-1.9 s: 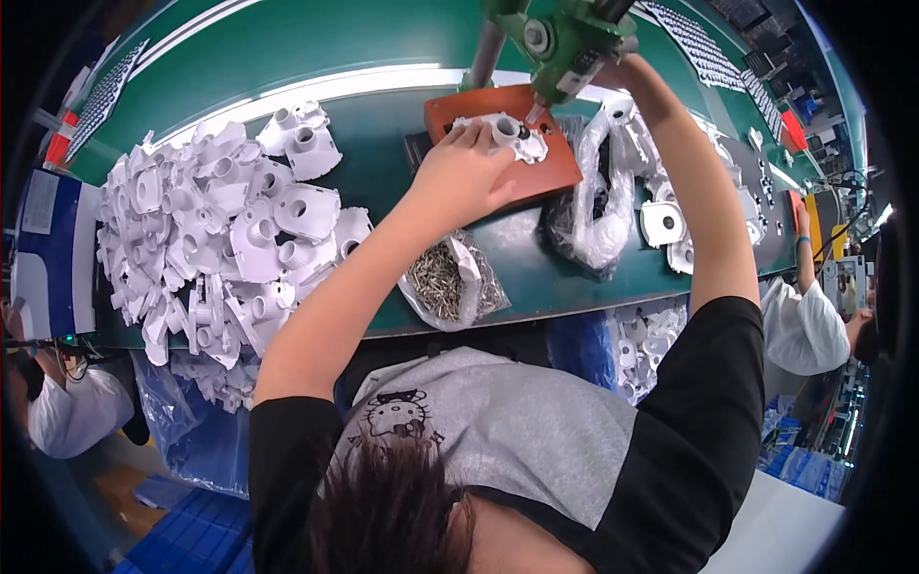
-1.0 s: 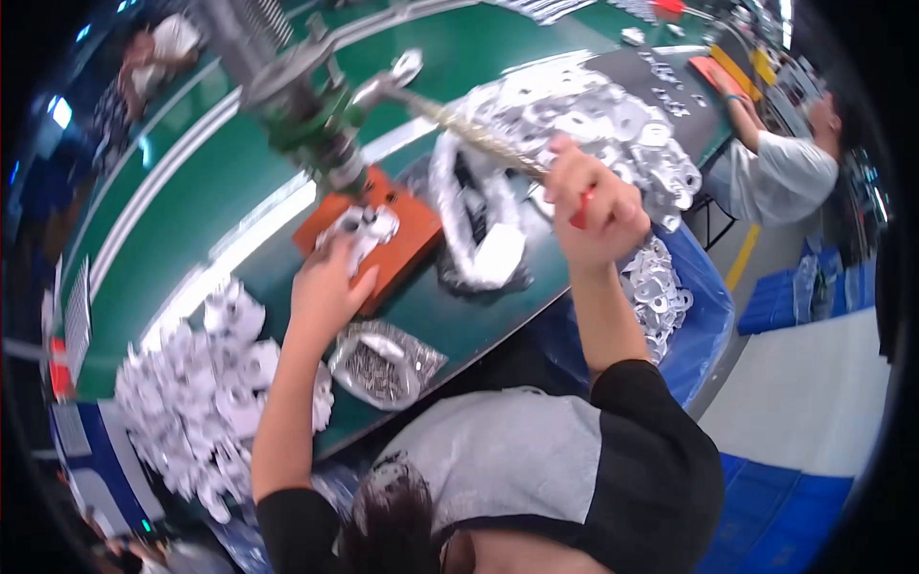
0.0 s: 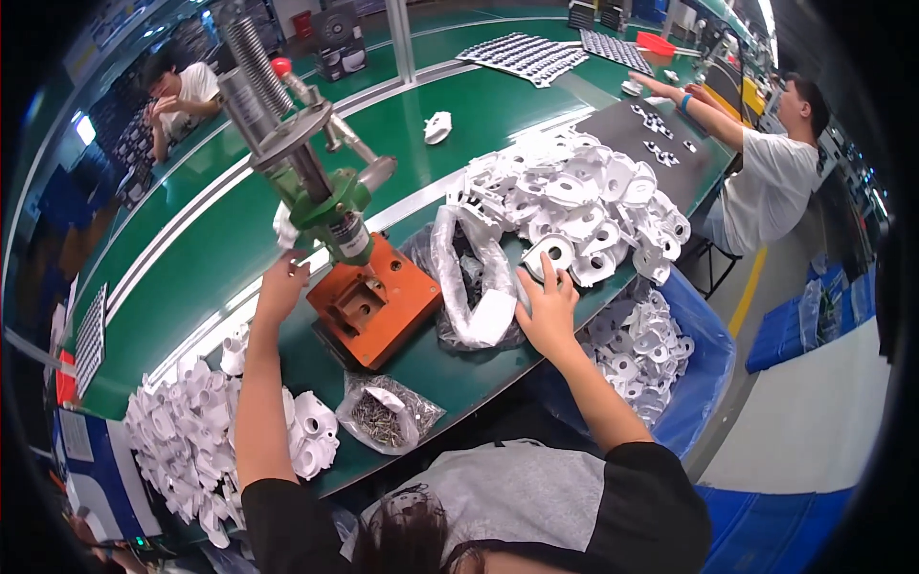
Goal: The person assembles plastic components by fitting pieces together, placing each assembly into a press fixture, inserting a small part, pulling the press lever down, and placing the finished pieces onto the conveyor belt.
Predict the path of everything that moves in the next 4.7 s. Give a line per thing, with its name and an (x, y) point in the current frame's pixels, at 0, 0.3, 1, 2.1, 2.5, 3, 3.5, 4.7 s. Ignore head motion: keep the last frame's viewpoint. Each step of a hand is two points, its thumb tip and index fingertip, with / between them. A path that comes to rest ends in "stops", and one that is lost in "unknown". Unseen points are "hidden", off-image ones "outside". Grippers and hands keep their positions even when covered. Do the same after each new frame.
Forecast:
white plastic housing with tube: hidden hidden (264, 391) (371, 353) (377, 354) (377, 317) (359, 291) (369, 285)
white plastic cover plate: (549, 258) (559, 252) (544, 243) (390, 352) (388, 351) (388, 327) (370, 295) (383, 287)
left hand: (306, 266)/(303, 257) (311, 387)/(297, 366) (300, 384)/(281, 366) (356, 352)/(358, 345) (363, 353)/(364, 346) (369, 353)/(348, 341) (361, 315)/(359, 303) (371, 311)/(378, 292)
right hand: (521, 303)/(522, 275) (535, 288)/(541, 276) (545, 256)/(551, 241) (399, 386)/(383, 332) (392, 390)/(387, 351) (386, 359)/(392, 317) (465, 272)/(467, 264) (388, 263)/(387, 257)

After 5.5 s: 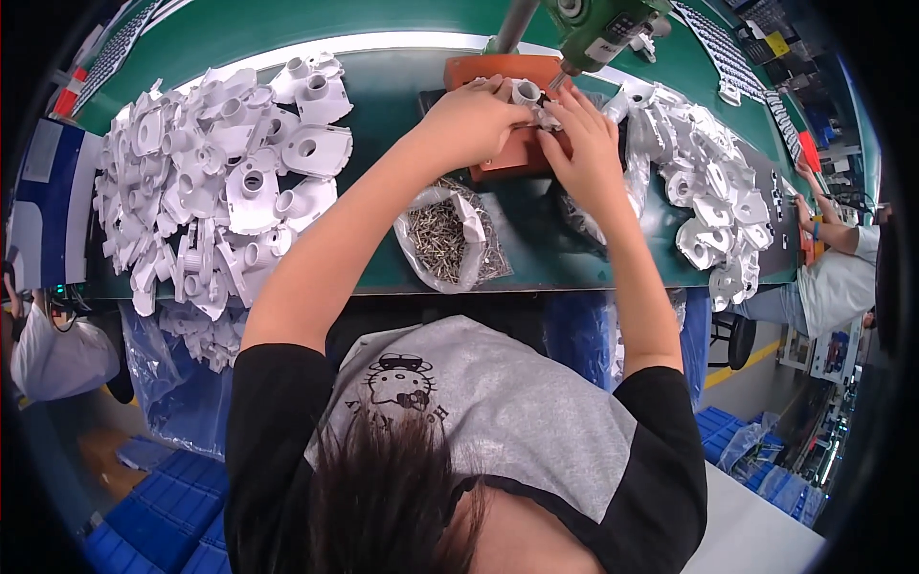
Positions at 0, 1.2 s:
left hand: (508, 121)/(526, 114) (525, 169)/(533, 112)
right hand: (550, 128)/(553, 107) (559, 100)/(558, 97)

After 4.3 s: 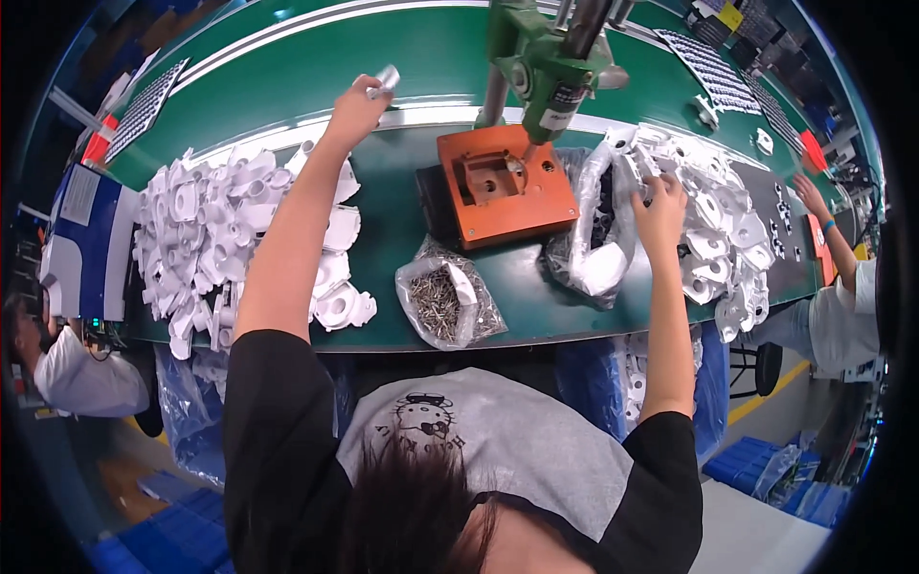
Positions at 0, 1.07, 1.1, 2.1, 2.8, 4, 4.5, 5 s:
white plastic housing with tube: (382, 82) (477, 74) stops
white plastic cover plate: (385, 85) (418, 72) stops
white plastic housing with tube: (340, 227) (480, 199) (484, 199) (500, 172) (507, 169) (509, 170) (505, 169) (502, 168)
white plastic cover plate: (646, 172) (552, 206) (541, 202) (515, 179) (525, 182) (524, 182) (521, 181) (511, 176)
left hand: (390, 91)/(379, 88) (429, 215)/(424, 179) (449, 225)/(448, 189) (471, 199)/(478, 183) (501, 201)/(506, 183) (491, 195)/(504, 184) (493, 197)/(507, 184) (496, 201)/(508, 185)
right hand: (639, 193)/(646, 179) (594, 227)/(593, 203) (556, 232)/(572, 203) (603, 207)/(606, 201) (537, 158)/(538, 159) (446, 289)/(440, 281) (534, 158)/(540, 157) (524, 179)/(528, 160)

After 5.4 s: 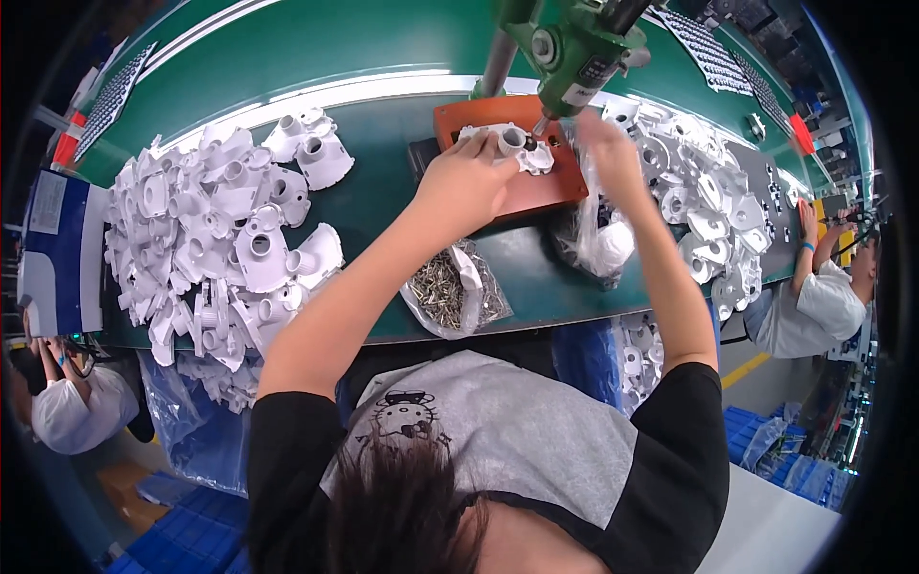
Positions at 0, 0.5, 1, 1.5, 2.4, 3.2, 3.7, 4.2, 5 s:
press lever with red knob: hidden (676, 13) (716, 138) hidden hidden hidden hidden hidden hidden
white plastic housing with tube: (510, 143) (521, 138) (533, 137) (478, 135) (509, 24) (509, 24) (509, 24) (509, 24) hidden
white plastic cover plate: (530, 155) (540, 152) (550, 149) (484, 141) (510, 22) (510, 22) (510, 22) (510, 22) hidden
white plastic housing with tube: (261, 254) (261, 254) (261, 254) (280, 247) (318, 235) (467, 240) (523, 162) (524, 145) (514, 145)
white plastic cover plate: hidden hidden hidden (671, 125) (672, 152) (470, 225) (521, 166) (535, 153) (521, 154)
left hand: (494, 179)/(507, 159) (493, 181)/(509, 161) (488, 176)/(484, 146) (445, 110)/(437, 107) (308, 241)/(310, 223) (461, 190)/(481, 195) (497, 195)/(494, 178) (510, 172)/(513, 154) (489, 176)/(508, 165)

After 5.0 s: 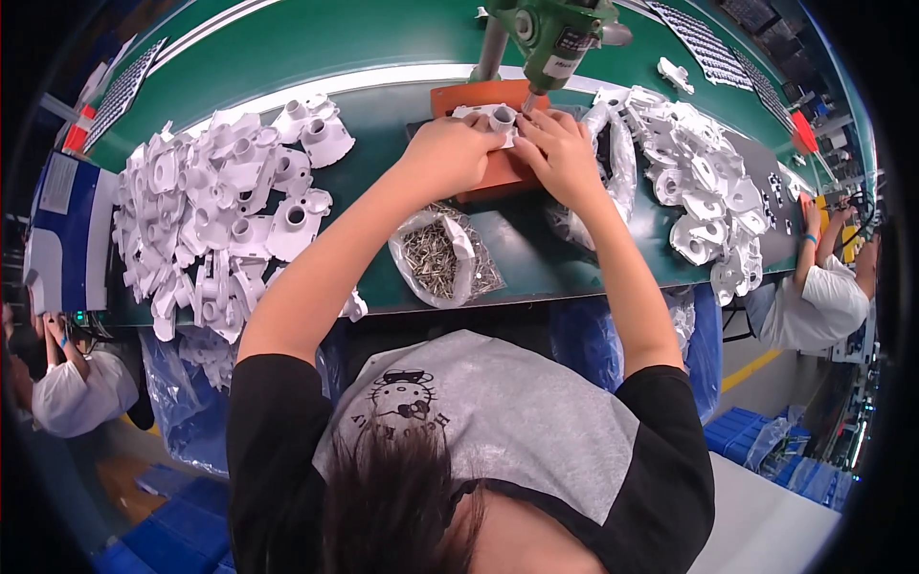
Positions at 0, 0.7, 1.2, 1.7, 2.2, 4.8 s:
white plastic housing with tube: (497, 121) (500, 125) (500, 123) (498, 123) (498, 121) (504, 101)
white plastic cover plate: (505, 132) (520, 136) (521, 134) (520, 135) (518, 134) (523, 110)
left hand: (475, 153)/(495, 143) (476, 146)/(487, 142) (476, 150)/(494, 140) (477, 151)/(489, 141) (477, 151)/(489, 141) (459, 149)/(473, 135)
right hand: (521, 140)/(520, 119) (436, 253)/(438, 248) (530, 174)/(524, 168) (536, 114)/(533, 108) (534, 114)/(533, 107) (792, 173)/(770, 131)

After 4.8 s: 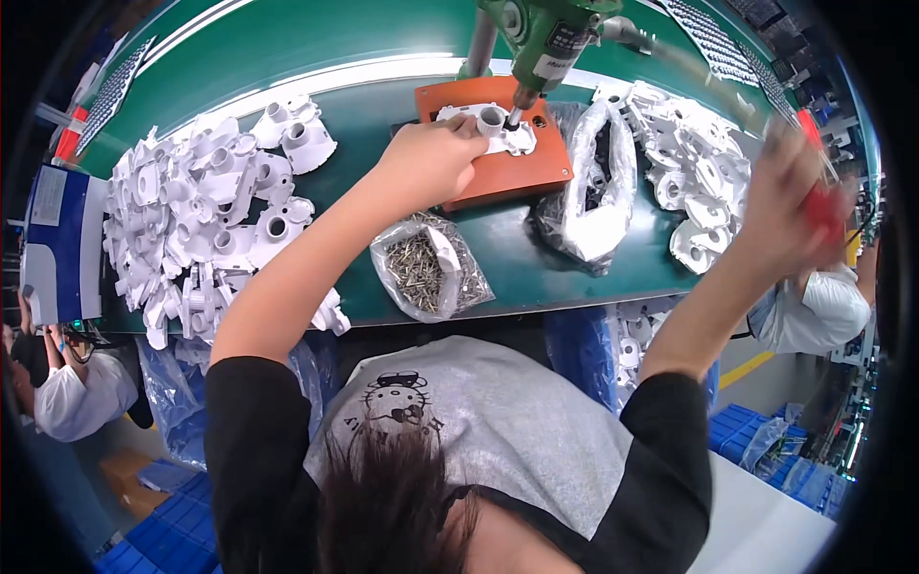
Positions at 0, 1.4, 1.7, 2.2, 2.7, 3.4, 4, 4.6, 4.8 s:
white plastic housing with tube: (488, 125) (335, 54) (335, 54) (335, 54) (335, 54) (335, 54) (335, 54) hidden hidden
white plastic cover plate: (510, 136) (331, 56) (331, 56) (331, 56) (331, 56) (331, 56) (331, 56) hidden hidden
white plastic housing with tube: (329, 313) (329, 313) (329, 289) (333, 237) (404, 225) (458, 221) (495, 169) (504, 137) (504, 139)
white plastic cover plate: hidden hidden (739, 192) (748, 192) (686, 196) (512, 217) (499, 169) (525, 145) (526, 147)
small black plastic insert: hidden hidden hidden hidden hidden hidden hidden (619, 165) (552, 133)
left hand: (457, 160)/(475, 145) (323, 240)/(340, 193) (342, 330)/(339, 269) (321, 243)/(332, 225) (383, 195)/(376, 148) (430, 219)/(441, 193) (463, 206)/(454, 181) (497, 155)/(497, 143) (496, 160)/(501, 144)
right hand: (825, 239)/(809, 185) (720, 215)/(733, 196) (722, 205)/(730, 185) (728, 205)/(737, 192) (695, 215)/(683, 205) (535, 226)/(539, 193) (593, 209)/(605, 191) (623, 179)/(625, 172) (565, 137)/(566, 124)

